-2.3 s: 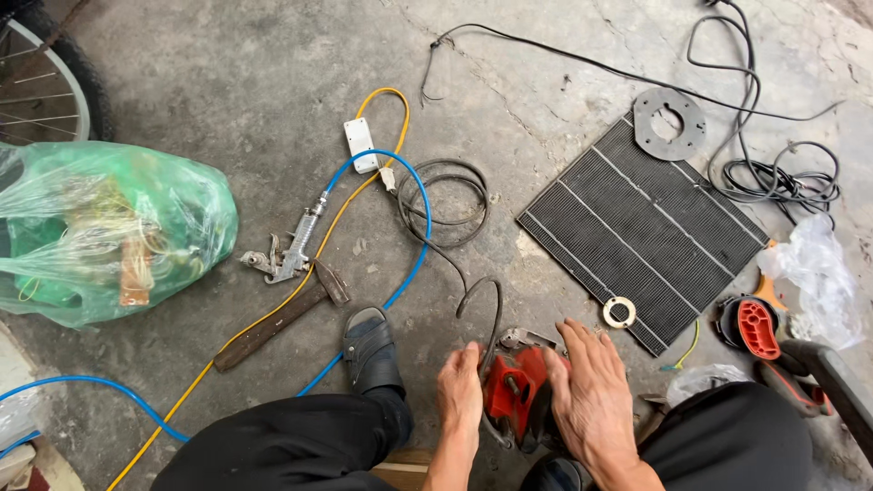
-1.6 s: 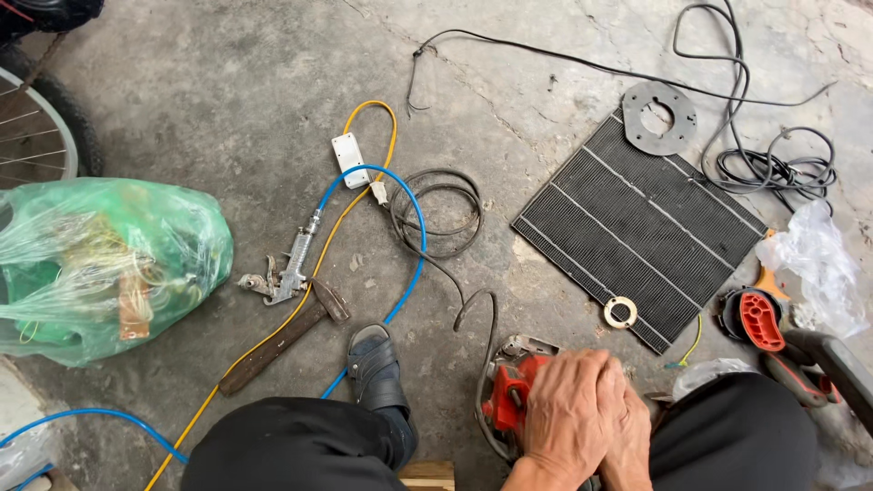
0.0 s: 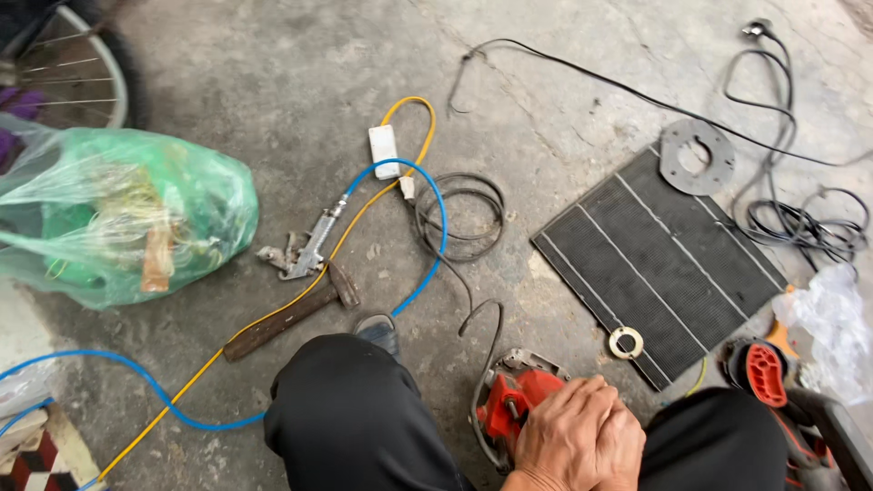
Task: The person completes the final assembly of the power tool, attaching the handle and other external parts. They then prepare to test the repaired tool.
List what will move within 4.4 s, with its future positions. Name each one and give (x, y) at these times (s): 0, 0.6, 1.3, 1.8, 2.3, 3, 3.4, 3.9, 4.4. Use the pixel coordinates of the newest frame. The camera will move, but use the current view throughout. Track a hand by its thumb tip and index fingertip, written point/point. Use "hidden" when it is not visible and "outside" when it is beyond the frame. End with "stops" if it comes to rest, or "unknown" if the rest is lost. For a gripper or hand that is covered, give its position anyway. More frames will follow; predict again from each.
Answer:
red and black power router: (525, 409) (517, 420) (521, 409) (523, 413) (534, 407) (551, 434) (591, 451) (569, 428) (555, 412)
left hand: (619, 420)/(617, 410) (627, 427)/(617, 407) (623, 425)/(609, 410) (628, 418)/(613, 407) (638, 416)/(616, 423) (427, 327)/(438, 316) (617, 433)/(633, 430) unknown
right hand: (587, 417)/(606, 396) (594, 410)/(597, 418) (588, 406)/(592, 414) (585, 408)/(589, 409) (586, 436)/(579, 441) (631, 424)/(606, 412) outside/(726, 488) outside outside

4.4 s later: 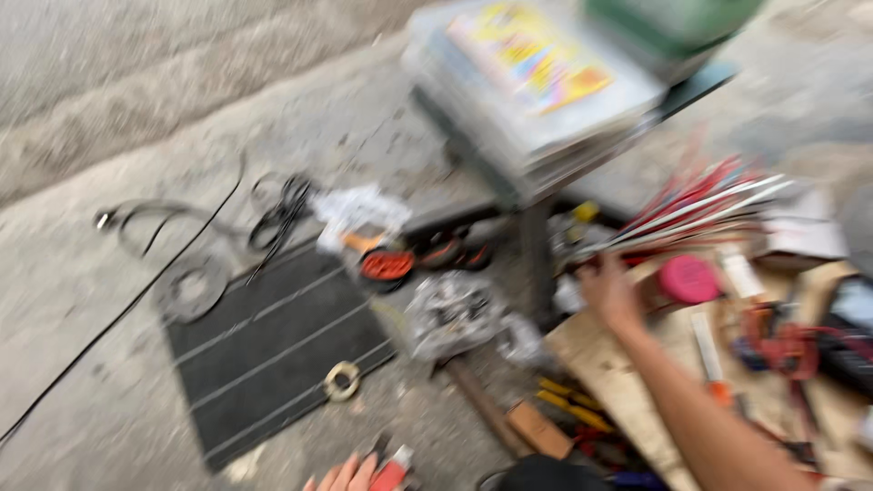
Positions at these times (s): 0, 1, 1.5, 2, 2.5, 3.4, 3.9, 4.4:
red and black power router: (382, 471) (367, 469) (358, 469) (359, 488) outside outside outside (333, 486)
clear oil bottle with black nozzle cap: hidden (590, 237) (589, 235) (566, 280) (535, 401) outside outside outside
left hand: (396, 480)/(373, 459) (366, 456)/(345, 438) (344, 455)/(342, 435) outside/(304, 459) outside outside (274, 485)/(291, 489) (273, 434)/(290, 441)
right hand: (586, 275)/(586, 262) (580, 251)/(602, 239) (569, 245)/(573, 240) (590, 282)/(591, 268) (543, 370)/(540, 343) outside outside outside

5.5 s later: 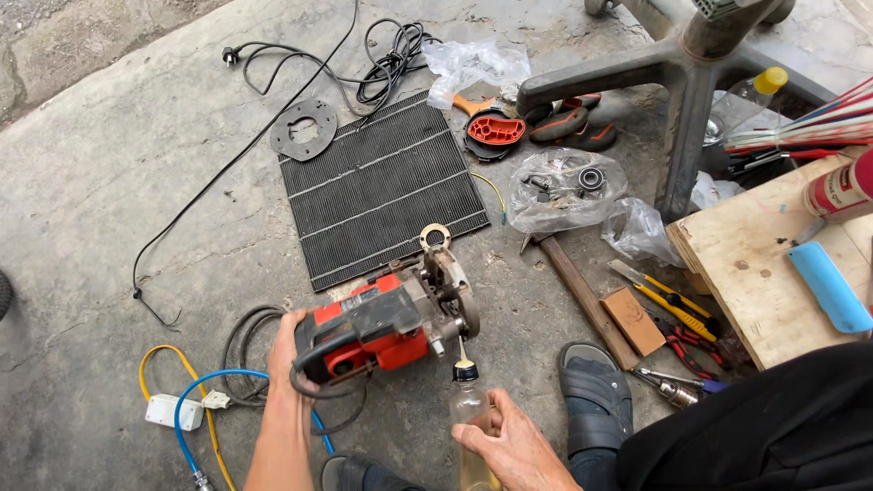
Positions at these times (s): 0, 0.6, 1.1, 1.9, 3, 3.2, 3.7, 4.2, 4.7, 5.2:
red and black power router: (382, 325) (390, 352) (413, 358) (404, 372) (353, 338) (340, 345) (326, 336) (344, 321) (346, 325) (352, 325)
clear oil bottle with black nozzle cap: (475, 434) (498, 417) (515, 420) (517, 414) (493, 410) (453, 403) (400, 364) (408, 350) (421, 354) (429, 342)
left hand: (302, 317)/(316, 314) (317, 358)/(328, 361) (351, 363)/(352, 357) (391, 324)/(407, 329) (272, 343)/(312, 338) (250, 352)/(298, 353) (246, 343)/(288, 345) (285, 314)/(306, 327) (291, 307)/(304, 327) (294, 306)/(303, 323)
right hand: (460, 435)/(470, 428) (480, 430)/(504, 402) (506, 442)/(528, 421) (506, 436)/(526, 402) (489, 457)/(504, 397) (448, 451)/(458, 384) (395, 402)/(406, 341) (413, 387)/(424, 334) (422, 388)/(432, 330) (431, 382)/(442, 320)

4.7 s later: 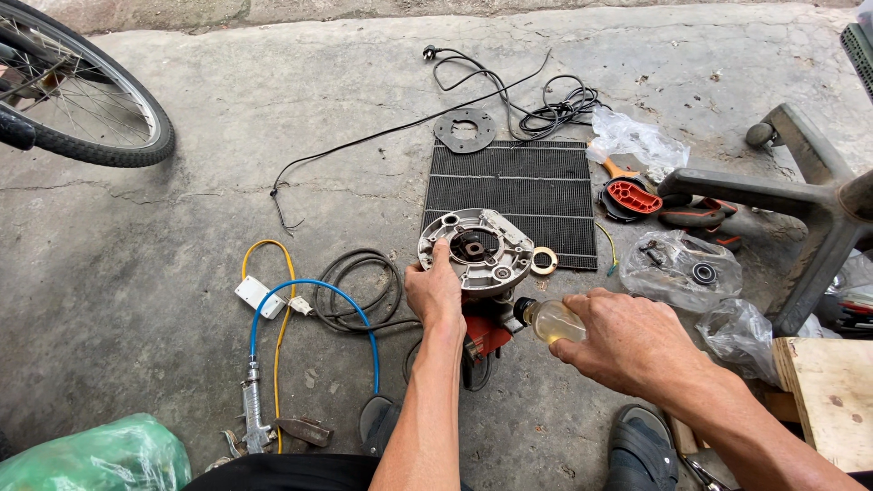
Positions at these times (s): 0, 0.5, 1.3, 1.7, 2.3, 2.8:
red and black power router: (476, 284) (477, 287) (425, 340) (423, 366) (414, 370) (414, 365)
clear oil bottle with black nozzle cap: (559, 325) (570, 319) (558, 313) (563, 340) (532, 366) (509, 358)
left hand: (448, 246)/(436, 271) (447, 247)/(433, 268) (385, 298)/(397, 313) (400, 299)/(366, 321) (391, 307)/(359, 336) (395, 309)/(363, 334)
right hand: (557, 349)/(569, 313) (568, 347)/(581, 309) (552, 337)/(555, 300) (553, 365)/(556, 328) (528, 387)/(528, 362) (513, 389)/(524, 357)

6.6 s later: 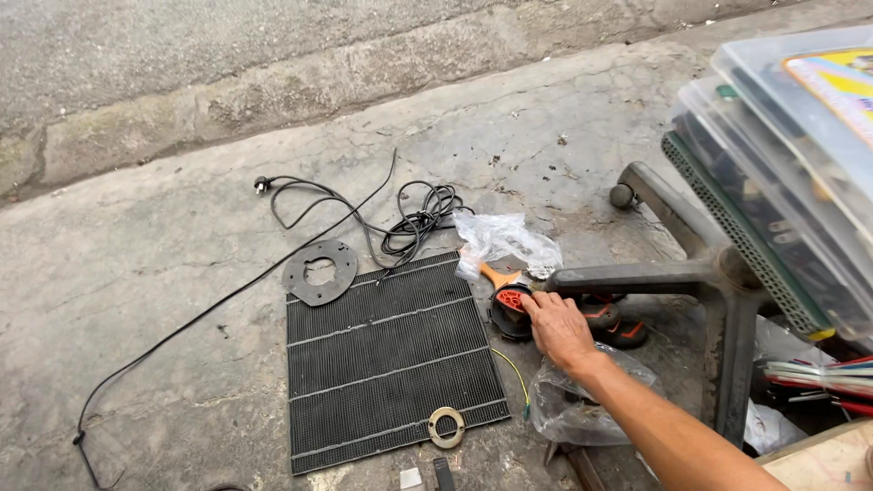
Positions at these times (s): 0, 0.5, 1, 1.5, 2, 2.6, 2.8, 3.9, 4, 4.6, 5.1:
orange-red plastic handle piece: (514, 299) (556, 364) (569, 397) stops
black plastic ring cover: (510, 316) (510, 316) (524, 304) (644, 429) outside outside outside outside outside stops
right hand: (530, 329)/(519, 301) (547, 368)/(545, 347) (524, 339)/(527, 323) (680, 395)/(644, 374) outside outside outside outside outside outside outside

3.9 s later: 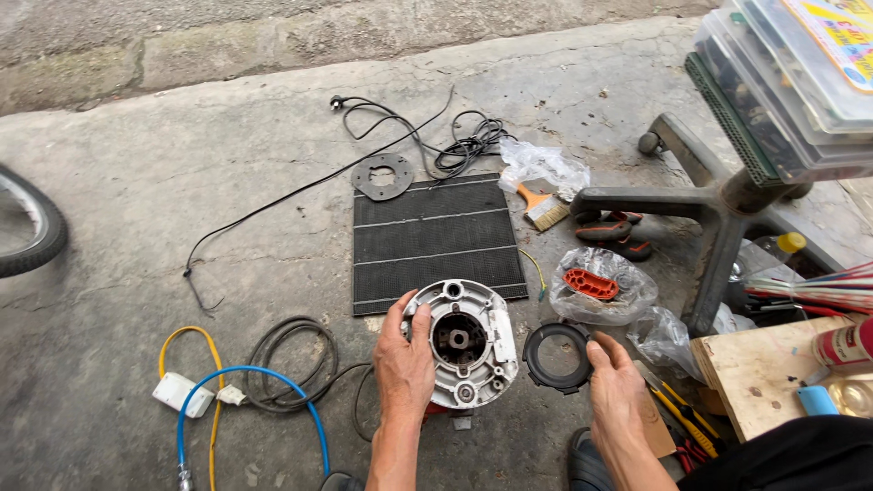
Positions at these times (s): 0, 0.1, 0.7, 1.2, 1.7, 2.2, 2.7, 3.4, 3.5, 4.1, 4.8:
red and black power router: (457, 349) (456, 351) (443, 359) (441, 361) (451, 362) (434, 388) (442, 401) (437, 404) (440, 402) (441, 394) (439, 404)
black plastic ring cover: (559, 356) (549, 383) stops
left hand: (422, 315)/(418, 301) (420, 314)/(419, 300) (346, 385)/(370, 371) (398, 425)/(431, 420) (405, 404)/(446, 398) (380, 412)/(385, 401) (408, 421)/(395, 424) (361, 429)/(367, 424) (371, 459)/(375, 445) (404, 425)/(406, 416) (412, 439)/(412, 432)
right hand: (594, 353)/(595, 339) (588, 352)/(607, 342) (465, 342)/(510, 322) (474, 323)/(507, 303) (454, 276)/(484, 306) (495, 313)/(511, 316) (520, 357)/(510, 370) (505, 354)/(498, 345) (502, 359)/(501, 351) (497, 366)/(514, 348) (508, 373)/(503, 363)

